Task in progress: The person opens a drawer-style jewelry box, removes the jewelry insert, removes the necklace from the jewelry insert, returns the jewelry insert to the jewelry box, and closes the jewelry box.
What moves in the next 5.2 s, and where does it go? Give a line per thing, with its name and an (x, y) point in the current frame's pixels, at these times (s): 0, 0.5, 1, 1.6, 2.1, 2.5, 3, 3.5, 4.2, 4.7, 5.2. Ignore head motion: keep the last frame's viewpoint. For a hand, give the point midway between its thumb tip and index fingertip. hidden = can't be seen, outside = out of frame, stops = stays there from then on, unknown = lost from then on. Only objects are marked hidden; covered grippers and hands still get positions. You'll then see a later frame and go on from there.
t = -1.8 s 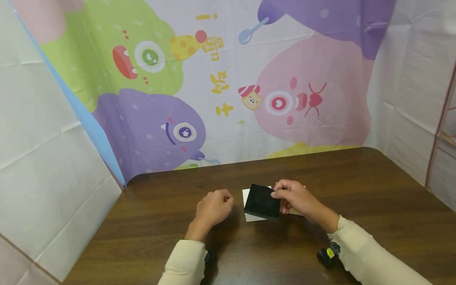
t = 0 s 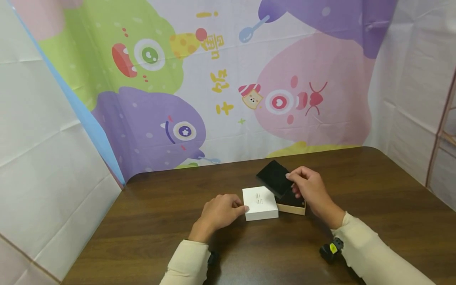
black foam jewelry insert: (276, 179) (283, 177) (285, 176) (288, 180) (290, 183) (289, 187) (288, 189) (288, 191) (288, 191) stops
right hand: (283, 176) (292, 177) (294, 177) (298, 179) (298, 181) (298, 185) (298, 192) stops

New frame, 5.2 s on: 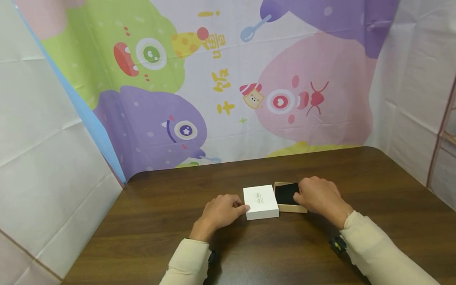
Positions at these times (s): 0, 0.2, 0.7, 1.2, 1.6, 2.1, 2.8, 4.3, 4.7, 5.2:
right hand: (297, 194) (297, 195) (296, 196) (292, 196) (293, 196) (294, 195) (294, 195) (291, 194) (290, 195) (286, 195)

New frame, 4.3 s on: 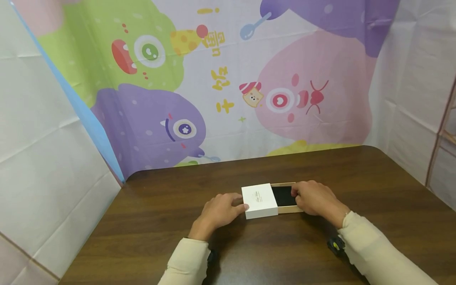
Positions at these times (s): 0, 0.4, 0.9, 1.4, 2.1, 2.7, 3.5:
right hand: (290, 193) (290, 194) (285, 194) (283, 195) (280, 195) (276, 196) unknown

